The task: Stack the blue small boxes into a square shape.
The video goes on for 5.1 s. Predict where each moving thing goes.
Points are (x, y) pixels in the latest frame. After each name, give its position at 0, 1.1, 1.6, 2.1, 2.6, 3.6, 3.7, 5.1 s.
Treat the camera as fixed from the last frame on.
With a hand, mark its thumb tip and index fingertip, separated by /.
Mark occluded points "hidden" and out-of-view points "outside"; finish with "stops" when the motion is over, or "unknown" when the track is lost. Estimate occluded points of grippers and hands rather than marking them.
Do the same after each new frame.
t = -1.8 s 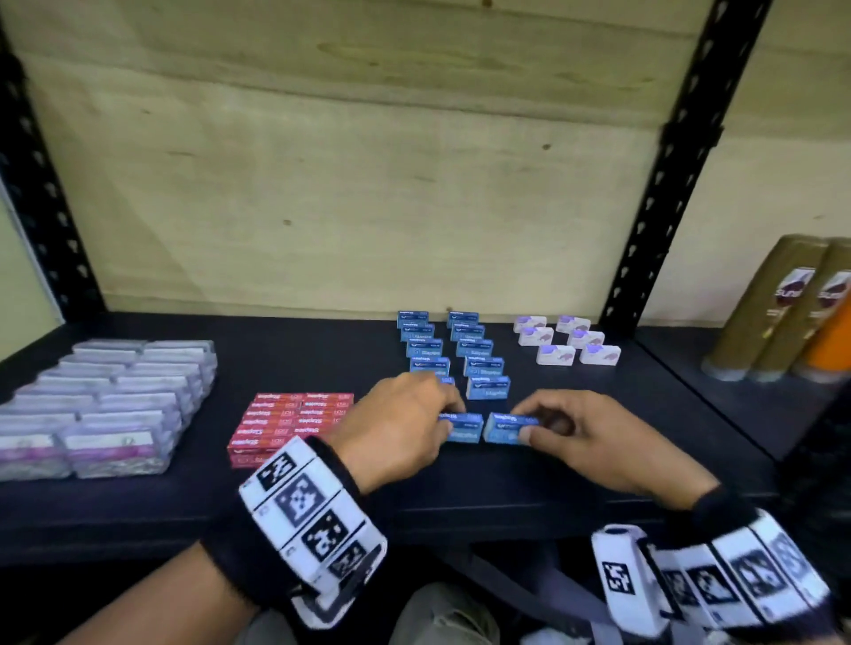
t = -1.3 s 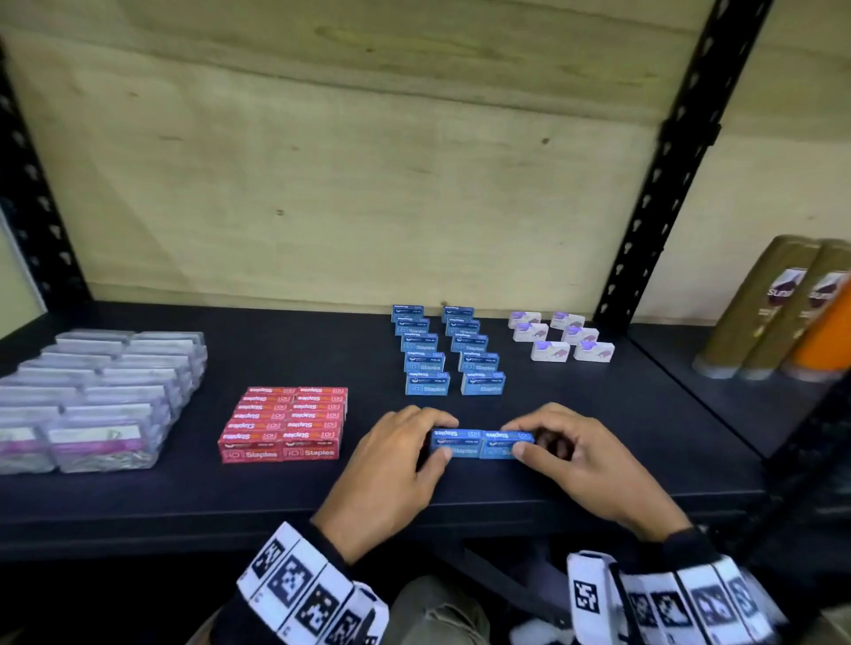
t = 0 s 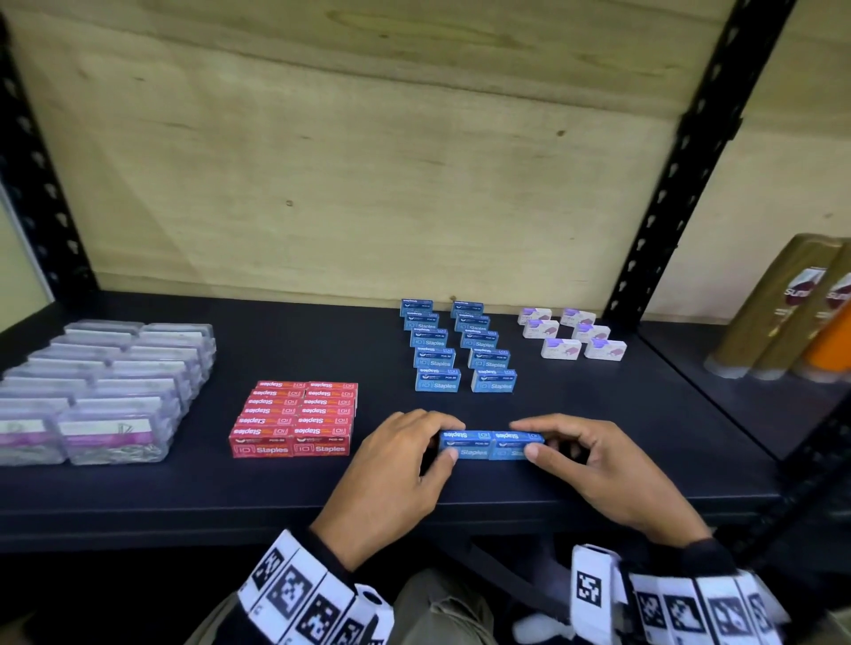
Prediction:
blue staples box: (437, 380) (437, 380) (445, 381) (443, 423) (446, 423) (464, 425) stops
blue staples box: (493, 380) (493, 380) (496, 379) (521, 424) (524, 426) (513, 427) stops
blue staples box: (433, 358) (433, 358) (433, 358) (433, 358) (433, 358) (433, 358) (433, 358) (436, 413)
blue staples box: (488, 358) (488, 358) (488, 358) (488, 358) (488, 358) (488, 358) (488, 358) (512, 413)
left hand: (458, 446)/(467, 422) (432, 380)/(439, 363) (427, 381)/(428, 370) (431, 422)/(441, 411) (447, 465)/(459, 412) (476, 397)/(465, 375) (465, 375)/(453, 354) (428, 411)/(428, 403)
right hand: (527, 451)/(512, 430) (519, 384)/(508, 365) (516, 382)/(515, 377) (544, 429)/(543, 422) (533, 459)/(510, 421) (517, 394)/(514, 376) (518, 374)/(515, 358) (531, 414)/(528, 407)

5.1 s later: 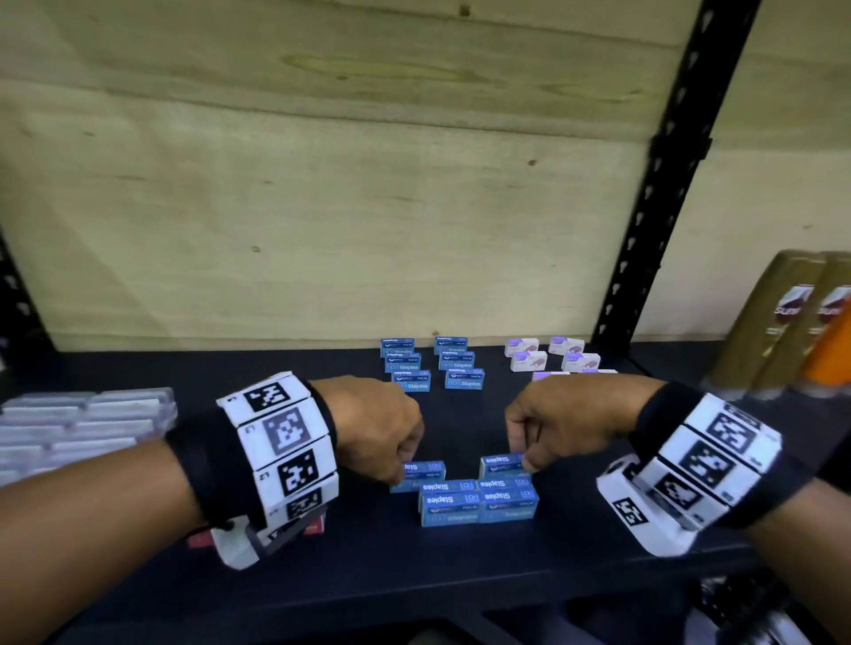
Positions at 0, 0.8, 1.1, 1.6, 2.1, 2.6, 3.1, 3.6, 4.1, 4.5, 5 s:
blue staples box: (419, 475) (459, 476) (459, 475) (452, 475) stops
blue staples box: (411, 380) (411, 380) (411, 380) (411, 380) (411, 380) (409, 379) (428, 458) (436, 464) (461, 465) (461, 465) (447, 465)
blue staples box: (464, 379) (464, 379) (464, 379) (464, 379) (464, 379) (463, 383) (499, 454) (516, 465) (495, 463) stops
left hand: (409, 474)/(409, 463) (464, 528)/(460, 475) (467, 529)/(463, 474) (463, 532)/(459, 464) (435, 391)/(427, 363) (401, 373)/(402, 362) (418, 455)/(415, 448) (416, 534)/(449, 455) (469, 536)/(454, 476) (471, 540)/(459, 468) (428, 391)/(414, 342)
right hand: (523, 467)/(519, 458) (507, 528)/(485, 478) (500, 530)/(483, 480) (492, 528)/(480, 479) (477, 384)/(474, 367) (472, 381)/(470, 375) (509, 454)/(506, 448) (538, 516)/(498, 461) (503, 530)/(480, 471) (503, 535)/(476, 471) (472, 385)/(465, 353)

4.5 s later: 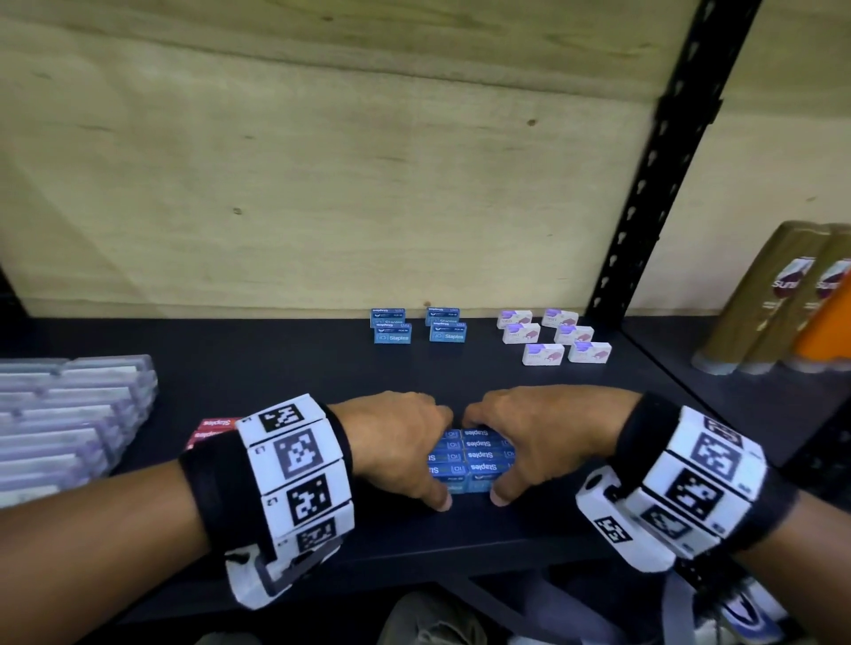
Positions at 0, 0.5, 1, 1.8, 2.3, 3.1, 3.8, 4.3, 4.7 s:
blue staples box: (392, 334) (392, 334) (399, 334) (413, 404) (413, 428) (440, 425) stops
blue staples box: (448, 332) (448, 332) (447, 333) (489, 398) (508, 425) (486, 425) stops
left hand: (458, 509)/(447, 438) (418, 361)/(404, 311) (385, 339)/(391, 316) (405, 406)/(410, 390) (395, 445)/(415, 421) (432, 509)/(444, 427) (454, 457)/(447, 379) (401, 327)/(393, 291) (387, 319)/(385, 307)
right hand: (490, 503)/(465, 441) (463, 356)/(457, 323) (461, 339)/(447, 321) (497, 406)/(486, 390) (525, 441)/(495, 423) (494, 504)/(461, 425) (477, 457)/(454, 387) (452, 320)/(448, 296) (441, 322)/(440, 311)

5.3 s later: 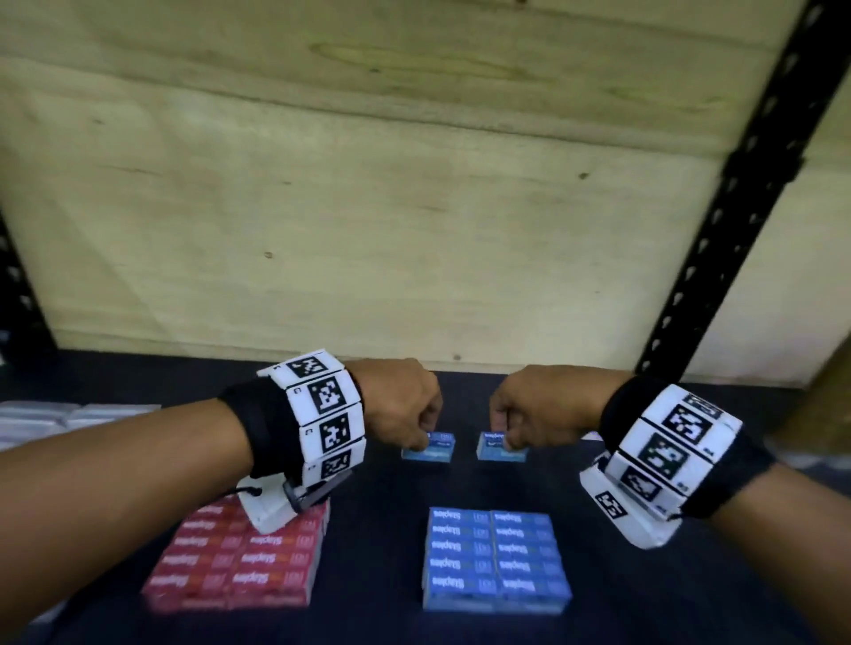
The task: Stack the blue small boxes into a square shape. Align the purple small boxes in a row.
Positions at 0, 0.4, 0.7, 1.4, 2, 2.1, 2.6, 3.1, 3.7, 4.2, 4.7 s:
blue staples box: (428, 447) (439, 501) (444, 508) (458, 512) (476, 512) (475, 513) (463, 501) stops
blue staples box: (501, 447) (536, 501) (529, 508) (525, 509) (508, 509) stops
purple and white small box: (589, 430) (589, 430) (589, 430) (589, 430) (589, 430) (589, 430) (589, 430) (589, 430) (603, 441) (647, 551) (666, 566)
purple and white small box: (645, 433) (645, 433) (645, 433) (645, 433) (645, 433) (645, 433) (645, 433) (645, 433) (645, 434) (714, 549) (727, 568)
left hand: (431, 437)/(431, 431) (436, 500)/(435, 493) (423, 505)/(451, 507) outside/(478, 497) (470, 634)/(485, 512) (470, 631)/(483, 512) (484, 643)/(488, 519) (565, 466)/(554, 413) (590, 442)/(582, 429) (640, 558)/(630, 532) (660, 576)/(638, 549)
right hand: (504, 443)/(501, 439) (542, 503)/(535, 498) (548, 506)/(523, 512) (545, 643)/(498, 500) (517, 640)/(495, 524) (517, 638)/(495, 523) (523, 640)/(479, 505) (656, 422)/(641, 402) (655, 447)/(654, 435) (729, 566)/(721, 546) (743, 589)/(726, 559)

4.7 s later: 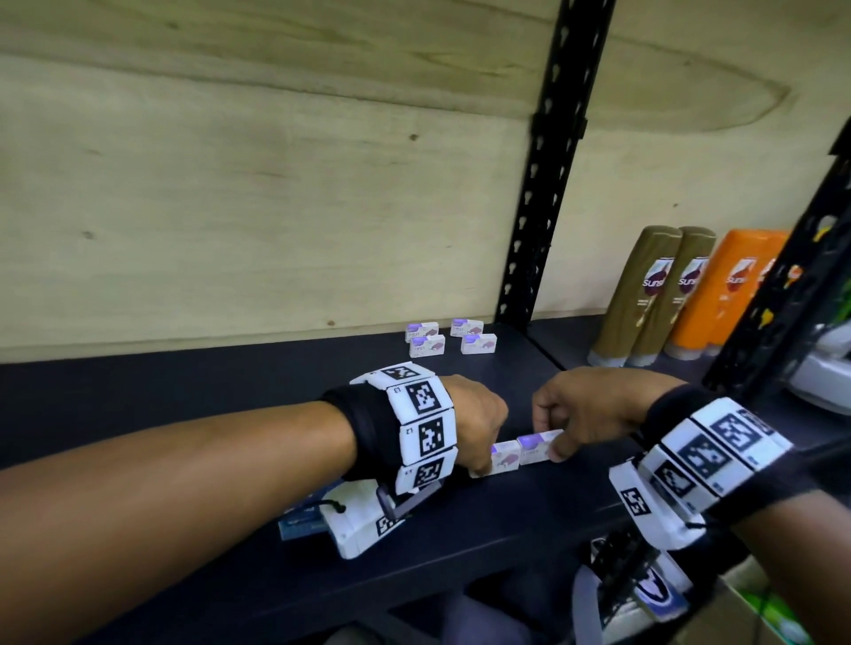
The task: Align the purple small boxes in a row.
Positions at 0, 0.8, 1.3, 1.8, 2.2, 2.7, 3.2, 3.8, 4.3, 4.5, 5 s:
purple and white small box: (427, 346) (427, 346) (427, 346) (427, 346) (427, 346) (431, 347) (451, 407) (462, 451) (479, 444) (487, 443) (502, 440)
purple and white small box: (479, 343) (479, 343) (479, 343) (479, 343) (479, 343) (479, 344) (515, 392) (553, 431) (552, 430) (541, 433) (533, 434)
left hand: (491, 465)/(479, 451) (491, 466)/(481, 448) (497, 466)/(479, 443) (478, 427)/(464, 398) (430, 342)/(424, 327) (422, 351)/(418, 343) (444, 406)/(440, 396) (450, 461)/(448, 440) (488, 480)/(464, 446) (492, 472)/(471, 445) (505, 468)/(487, 444)
right hand: (551, 460)/(541, 441) (538, 461)/(528, 447) (538, 466)/(525, 448) (543, 408)/(515, 372) (505, 337)/(488, 322) (493, 347)/(489, 336) (533, 396)/(524, 382) (577, 438)/(563, 427) (563, 468)/(540, 440) (555, 462)/(531, 438) (544, 462)/(517, 439)

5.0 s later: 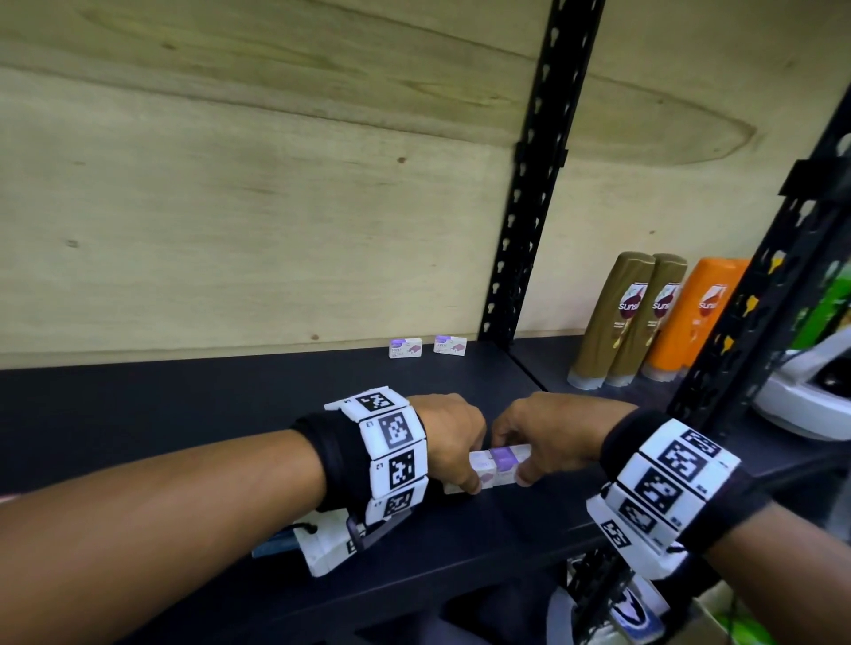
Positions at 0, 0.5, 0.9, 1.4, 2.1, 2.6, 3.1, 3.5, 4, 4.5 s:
purple and white small box: (406, 347) (406, 347) (407, 347) (408, 348) (421, 391) (426, 440) (431, 460) (444, 452) (466, 449) (475, 448)
purple and white small box: (449, 344) (449, 344) (449, 344) (446, 343) (477, 376) (520, 430) (531, 444) (535, 444) (522, 442) (506, 442)
left hand: (480, 486)/(464, 462) (471, 442)/(444, 420) (430, 362)/(410, 343) (401, 343)/(391, 332) (418, 380)/(418, 375) (424, 434)/(423, 425) (429, 458)/(431, 446) (438, 498)/(437, 457) (464, 490)/(451, 455) (470, 487)/(460, 453)
right hand: (519, 481)/(493, 456) (501, 439)/(488, 408) (473, 368)/(471, 353) (455, 352)/(447, 336) (487, 386)/(474, 371) (535, 430)/(512, 423) (549, 452)/(523, 437) (553, 484)/(523, 442) (534, 482)/(504, 445) (521, 482)/(487, 443)

